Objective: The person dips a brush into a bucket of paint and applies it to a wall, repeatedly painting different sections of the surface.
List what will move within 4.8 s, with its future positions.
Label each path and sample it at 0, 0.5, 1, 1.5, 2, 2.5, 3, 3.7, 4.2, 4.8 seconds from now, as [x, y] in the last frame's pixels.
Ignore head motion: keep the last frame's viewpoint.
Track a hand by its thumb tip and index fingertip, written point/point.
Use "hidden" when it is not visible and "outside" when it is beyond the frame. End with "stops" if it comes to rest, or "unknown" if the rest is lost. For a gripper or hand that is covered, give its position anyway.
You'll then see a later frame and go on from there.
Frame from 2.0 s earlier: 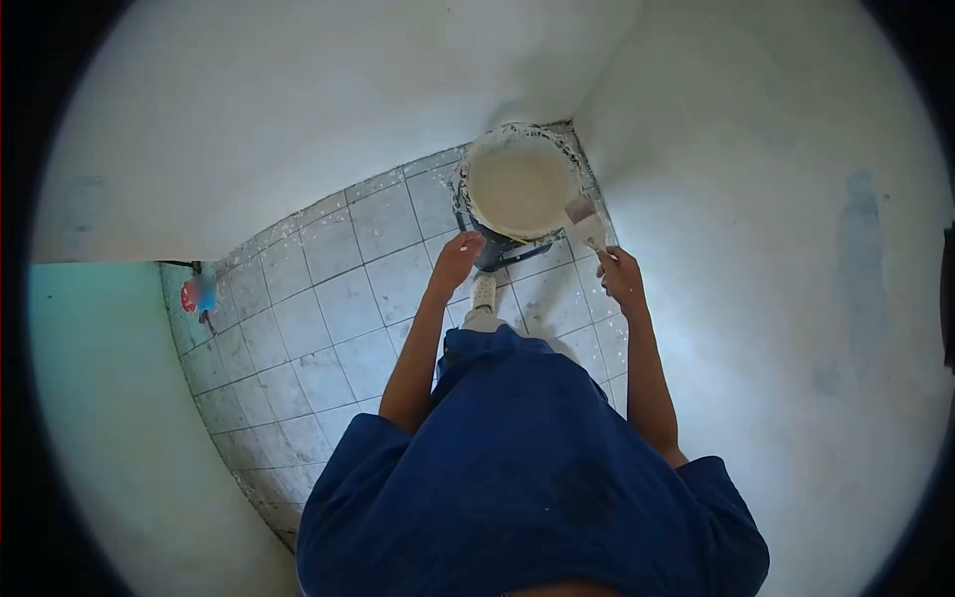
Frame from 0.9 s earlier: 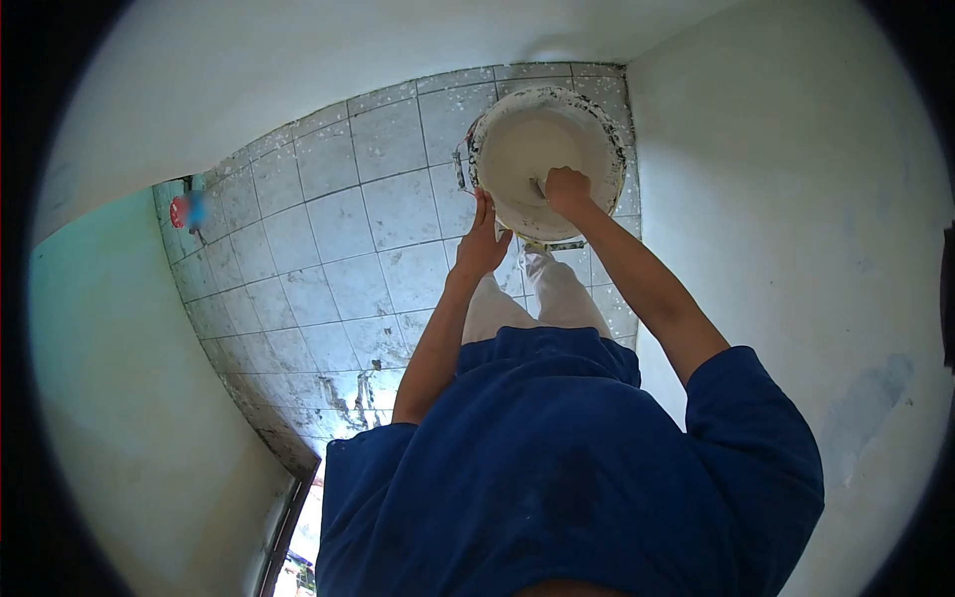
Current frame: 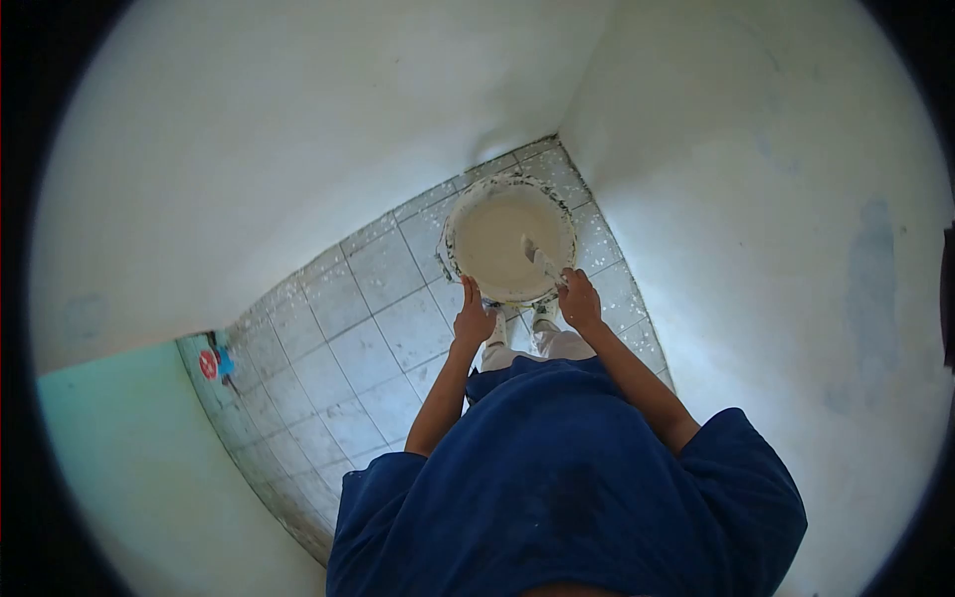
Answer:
paint-covered flat paintbrush: [546, 264] [552, 275] [549, 280] [673, 336] [704, 398] [700, 394] [676, 361] [676, 349] [700, 351] [709, 354]
left hand: [492, 314]/[468, 277] [489, 312]/[469, 274] [481, 312]/[467, 274] [484, 310]/[470, 273] [614, 343]/[612, 314] [617, 359]/[611, 347] [642, 333]/[639, 322] [647, 323]/[646, 309] [656, 314]/[656, 299] [660, 317]/[660, 302]
right hand: [560, 288]/[564, 275] [563, 300]/[569, 285] [552, 301]/[560, 286] [663, 355]/[655, 346] [696, 406]/[688, 402] [692, 404]/[687, 400] [669, 369]/[665, 366] [673, 355]/[668, 351] [694, 355]/[690, 350] [704, 357]/[699, 354]

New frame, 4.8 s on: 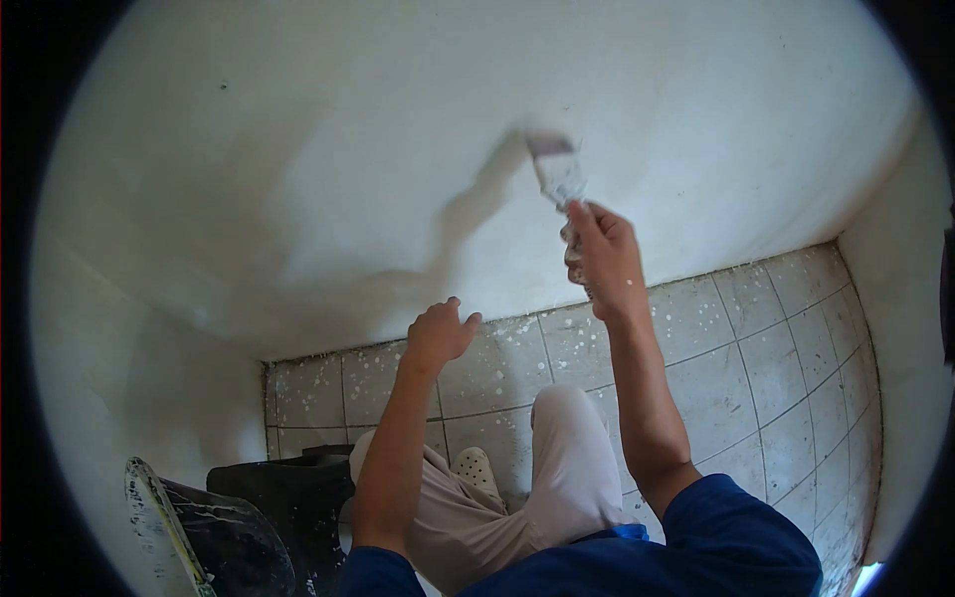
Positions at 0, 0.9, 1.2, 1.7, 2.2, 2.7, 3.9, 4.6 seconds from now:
paint-covered flat paintbrush: [564, 188] [525, 310] [509, 194] [482, 267] [480, 331] [390, 277] [290, 84] [484, 224]
left hand: [477, 316]/[452, 306] [459, 327]/[434, 315] [458, 325]/[433, 314] [441, 324]/[417, 316] [390, 318]/[376, 315] [363, 317]/[358, 320] [387, 309]/[375, 314] [404, 317]/[394, 323]
right hand: [573, 206]/[563, 223] [525, 311]/[523, 323] [522, 206]/[512, 227] [486, 275]/[483, 291] [472, 325]/[467, 335] [391, 292]/[392, 306] [306, 115]/[300, 145] [493, 243]/[490, 260]

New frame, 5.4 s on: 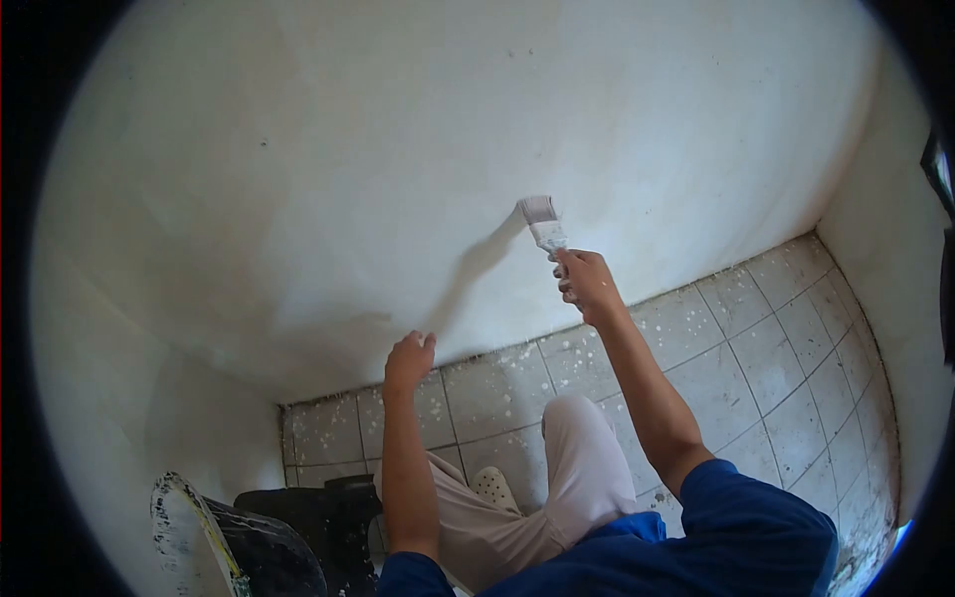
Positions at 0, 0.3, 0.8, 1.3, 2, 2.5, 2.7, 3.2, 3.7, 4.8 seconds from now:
paint-covered flat paintbrush: [551, 240] [544, 128] [572, 169] [559, 256] [574, 181] [560, 267] [559, 292] [518, 287] [157, 521] [231, 466]
left hand: [432, 335]/[418, 337] [439, 335]/[425, 336] [452, 336]/[434, 337] [455, 336]/[440, 334] [457, 331]/[441, 329] [463, 331]/[450, 337] [478, 322]/[463, 323] [477, 400]/[475, 406] [254, 592]/[259, 575] [224, 594]/[229, 590]
right hand: [556, 240]/[548, 253] [555, 146]/[549, 166] [581, 183]/[572, 195] [565, 260]/[562, 272] [583, 198]/[570, 210] [570, 282]/[562, 287] [568, 299]/[566, 310] [530, 301]/[532, 315] [152, 518]/[164, 507] [228, 477]/[254, 494]

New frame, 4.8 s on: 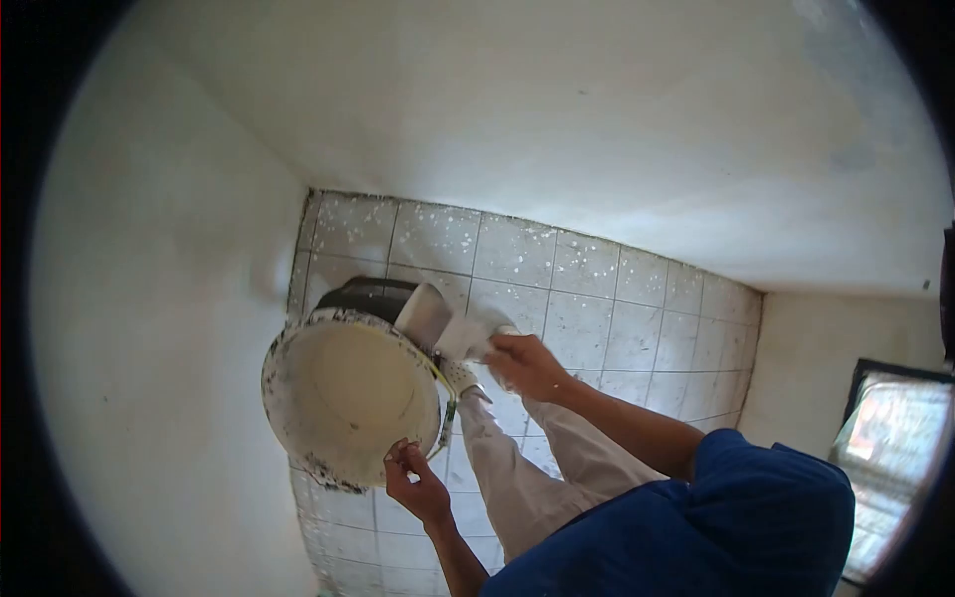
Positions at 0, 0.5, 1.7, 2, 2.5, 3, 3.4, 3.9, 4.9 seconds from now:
paint-covered flat paintbrush: [466, 339] [576, 145] [573, 145] [579, 143] [563, 165] [570, 177] [549, 228] [358, 401] [369, 401]
left hand: [410, 448]/[405, 441] [527, 270]/[517, 254] [532, 302]/[517, 287] [537, 300]/[521, 285] [531, 305]/[516, 290] [523, 310]/[511, 296] [500, 354]/[488, 342] [370, 470]/[328, 483] [396, 472]/[346, 481]
right hand: [487, 354]/[487, 359] [577, 164]/[561, 178] [574, 166]/[558, 179] [581, 158]/[563, 174] [564, 176]/[550, 189] [569, 194]/[555, 210] [554, 239]/[546, 252] [379, 395]/[381, 387] [374, 396]/[377, 384]

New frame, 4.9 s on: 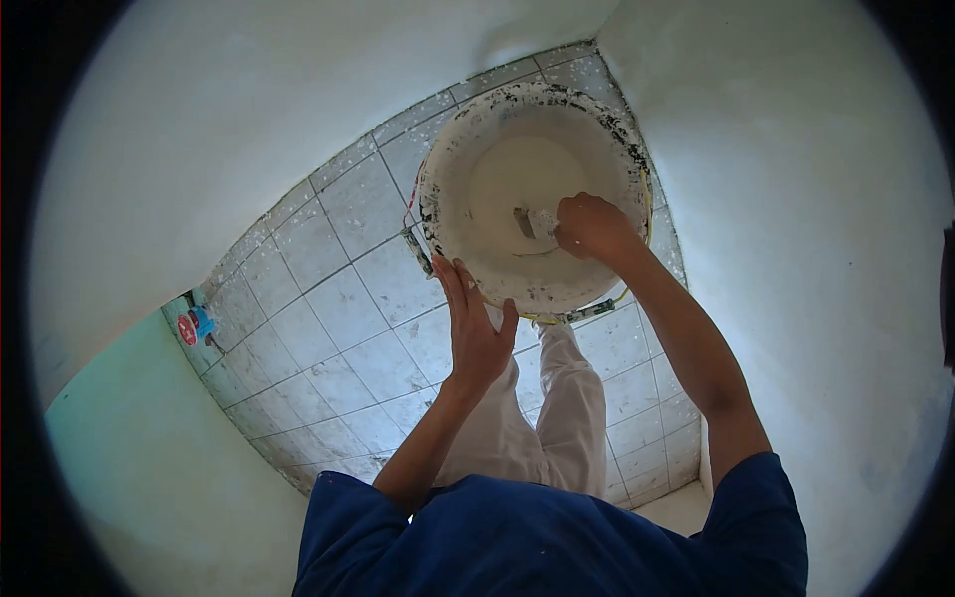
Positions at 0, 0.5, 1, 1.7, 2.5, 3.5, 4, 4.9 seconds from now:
paint-covered flat paintbrush: [548, 225] [609, 278] [667, 312] [702, 361] [680, 303] [696, 299] [694, 293] [740, 342]
left hand: [506, 304]/[456, 258] [512, 303]/[459, 262] [514, 297]/[474, 260] [682, 332]/[693, 328] [659, 281]/[669, 278] [656, 274]/[663, 268] [657, 273]/[664, 265] [663, 281]/[667, 275]
right hand: [561, 230]/[571, 225] [624, 312]/[634, 310] [672, 343]/[661, 340] [697, 370]/[689, 370] [676, 307]/[669, 304] [693, 301]/[687, 298] [691, 294]/[685, 293] [730, 345]/[725, 339]

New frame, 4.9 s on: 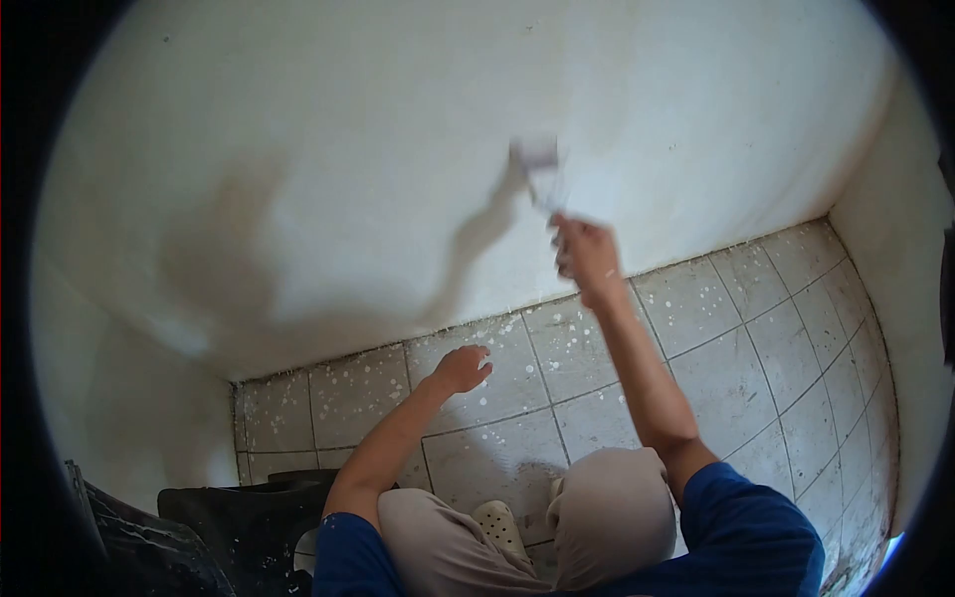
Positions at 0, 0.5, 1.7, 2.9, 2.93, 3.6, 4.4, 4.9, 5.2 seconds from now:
paint-covered flat paintbrush: [548, 191] [583, 79] [432, 214] [483, 340] [477, 331] [430, 336] [300, 301] [314, 319] [405, 345]
left hand: [490, 368]/[486, 356] [492, 338]/[487, 331] [452, 368]/[438, 364] [409, 384]/[406, 380] [411, 382]/[407, 378] [392, 417]/[389, 415] [377, 420]/[376, 416] [372, 423]/[370, 422] [379, 418]/[376, 414]
right hand: [561, 217]/[551, 233] [599, 97]/[583, 121] [444, 229]/[445, 253] [480, 347]/[482, 362] [473, 338]/[475, 353] [426, 342]/[427, 355] [305, 322]/[310, 339] [316, 329]/[322, 345] [403, 351]/[404, 363]

